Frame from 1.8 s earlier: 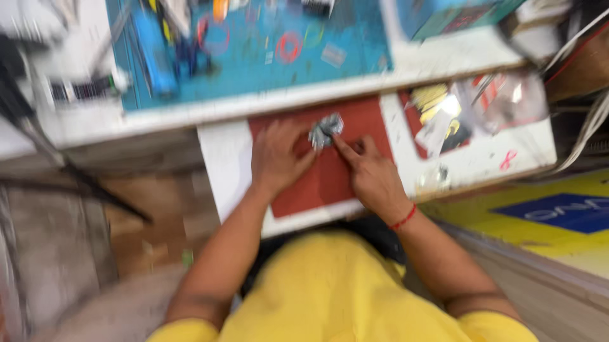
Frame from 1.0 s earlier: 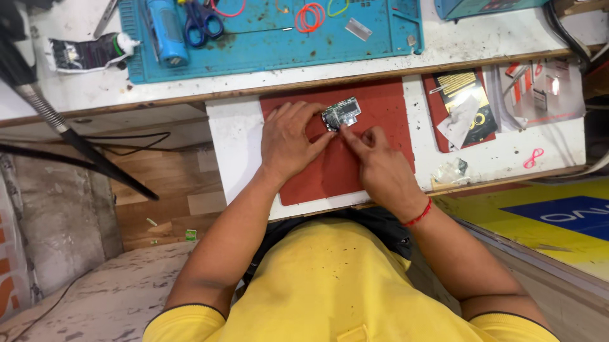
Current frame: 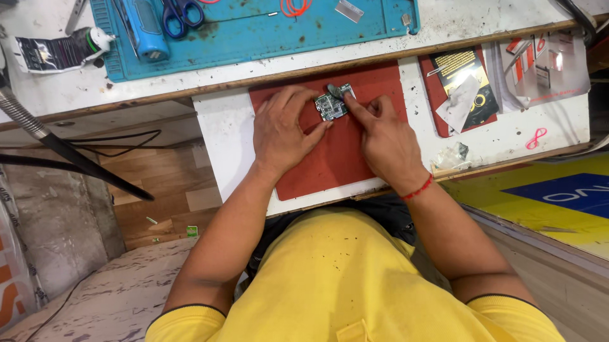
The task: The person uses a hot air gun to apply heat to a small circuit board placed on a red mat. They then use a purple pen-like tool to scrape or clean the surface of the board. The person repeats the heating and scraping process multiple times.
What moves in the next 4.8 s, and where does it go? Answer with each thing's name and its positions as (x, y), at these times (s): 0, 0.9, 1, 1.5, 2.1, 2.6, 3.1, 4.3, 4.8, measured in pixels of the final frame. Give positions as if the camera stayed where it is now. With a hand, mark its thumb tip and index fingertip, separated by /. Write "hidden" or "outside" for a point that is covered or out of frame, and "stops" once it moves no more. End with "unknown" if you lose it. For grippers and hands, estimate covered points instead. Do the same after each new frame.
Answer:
right hand: (367, 124)/(347, 95) (376, 130)/(353, 102) (372, 141)/(345, 113) (372, 133)/(355, 104) (367, 139)/(341, 113) (365, 136)/(340, 112) (365, 142)/(346, 106) (365, 139)/(339, 109) (360, 148)/(332, 120)

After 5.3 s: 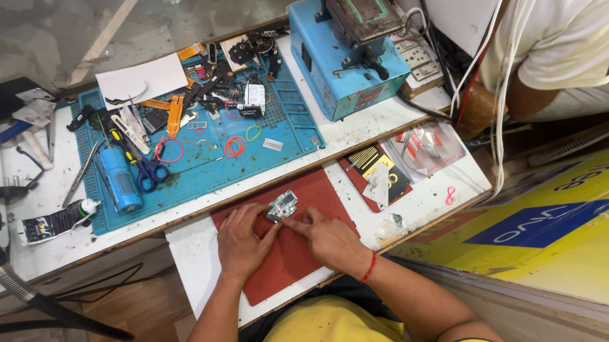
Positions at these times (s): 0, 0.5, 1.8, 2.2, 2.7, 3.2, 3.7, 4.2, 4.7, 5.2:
small green circuit board: (282, 206) (282, 203) (284, 206) (282, 203) (284, 202) (287, 194) stops
purple and teal toothbrush: hidden hidden (292, 202) (290, 206) (287, 211) (287, 201) (294, 195) stops
left hand: (279, 226)/(266, 208) (280, 223)/(266, 205) (281, 225)/(267, 209) (279, 223)/(265, 206) (282, 221)/(268, 203) (285, 213)/(271, 196) (283, 213)/(268, 197) (282, 213)/(268, 197) (282, 214)/(268, 198) (284, 219)/(269, 202)
right hand: (307, 232)/(281, 216) (312, 232)/(285, 215) (315, 218)/(293, 201) (314, 224)/(288, 209) (318, 222)/(289, 207) (318, 211)/(294, 196) (324, 210)/(299, 191) (321, 206)/(299, 189) (316, 205)/(293, 188) (321, 224)/(296, 209)

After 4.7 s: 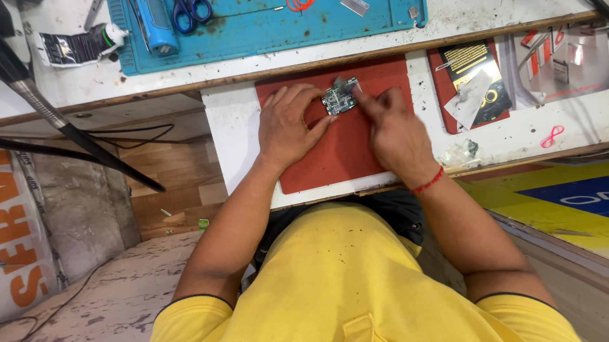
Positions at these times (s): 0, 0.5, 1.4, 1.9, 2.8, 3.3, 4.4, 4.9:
small green circuit board: (341, 97) (342, 100) (341, 106) (341, 113) (344, 108) (341, 102) (334, 107) (332, 104)
purple and teal toothbrush: (350, 89) (351, 96) (354, 107) (351, 145) (344, 115) (346, 109) (350, 100) (355, 108)
right hand: (376, 121)/(354, 92) (373, 145)/(349, 120) (379, 134)/(356, 105) (363, 159)/(378, 109) (371, 136)/(341, 110) (375, 133)/(353, 105) (372, 137)/(353, 109) (374, 133)/(358, 108)

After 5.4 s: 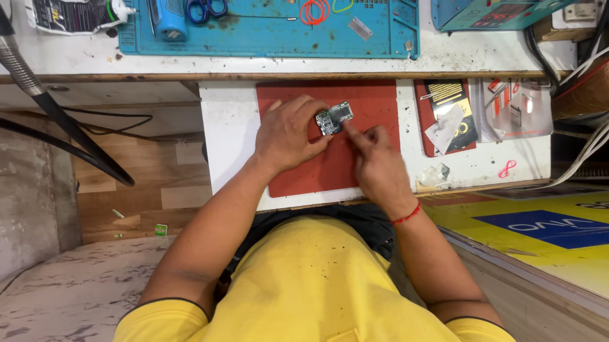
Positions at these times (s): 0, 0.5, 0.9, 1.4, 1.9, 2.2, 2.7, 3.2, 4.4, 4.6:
purple and teal toothbrush: (343, 123) (336, 127) hidden hidden hidden (330, 126) (337, 115) (342, 109) (339, 129) (335, 127)
right hand: (362, 151)/(345, 124) (363, 154)/(340, 128) (364, 153)/(342, 122) (367, 146)/(346, 118) (357, 149)/(333, 125) (360, 149)/(335, 127) (366, 134)/(340, 117) (367, 133)/(346, 112) (364, 156)/(344, 132) (357, 153)/(336, 128)

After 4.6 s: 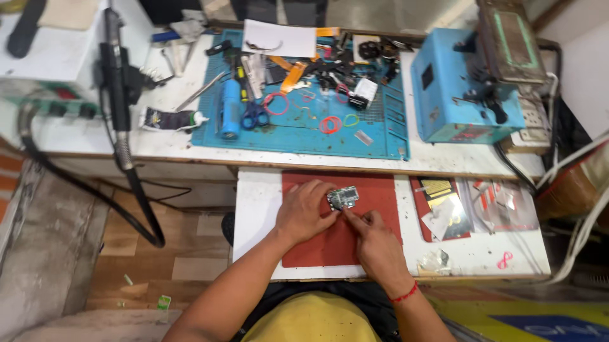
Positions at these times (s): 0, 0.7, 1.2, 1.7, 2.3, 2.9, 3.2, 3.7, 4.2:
small green circuit board: (343, 199) (341, 203) (341, 204) (339, 202) (341, 199) (338, 199) (339, 196) (342, 194) (327, 195)
purple and teal toothbrush: (344, 208) (358, 198) (354, 206) (356, 200) (344, 206) (356, 198) (349, 193) (346, 198) (378, 204)
left hand: (337, 215)/(333, 188) (335, 219)/(332, 195) (335, 219)/(333, 195) (334, 219)/(331, 194) (335, 213)/(334, 188) (331, 213)/(330, 190) (333, 212)/(333, 188) (334, 212)/(333, 187) (221, 154)/(213, 141)
right hand: (361, 231)/(345, 209) (373, 222)/(363, 201) (370, 229)/(357, 205) (371, 226)/(358, 201) (363, 234)/(346, 208) (367, 224)/(357, 197) (364, 219)/(350, 196) (363, 227)/(348, 202) (379, 212)/(385, 197)

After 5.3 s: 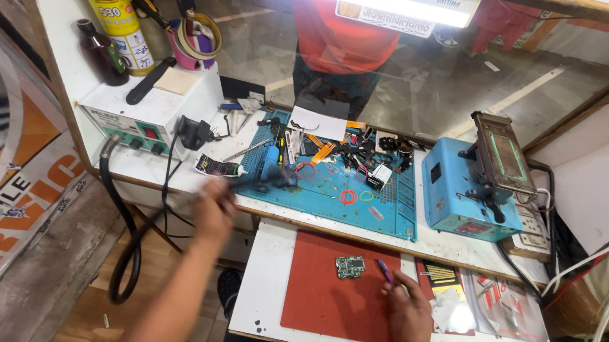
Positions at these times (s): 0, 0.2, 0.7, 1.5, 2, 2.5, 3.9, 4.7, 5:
purple and teal toothbrush: (390, 281) (400, 293) stops
black hot air gun with hose: (245, 185) (295, 262) (294, 285) (287, 255) (291, 256) (294, 270) (288, 262) (287, 260) (290, 255)
left hand: (218, 181)/(221, 187) (281, 251)/(280, 254) (319, 287)/(312, 278) (310, 248)/(309, 246) (317, 253)/(317, 249) (319, 269)/(318, 262) (312, 258)/(310, 259) (313, 259)/(310, 254) (315, 257)/(313, 253)
right hand: (403, 286)/(396, 272) (374, 287)/(372, 266) (324, 305)/(332, 271) (346, 284)/(358, 254) (354, 286)/(355, 258) (358, 280)/(359, 261) (355, 284)/(358, 264) (352, 279)/(354, 262) (351, 278)/(353, 261)

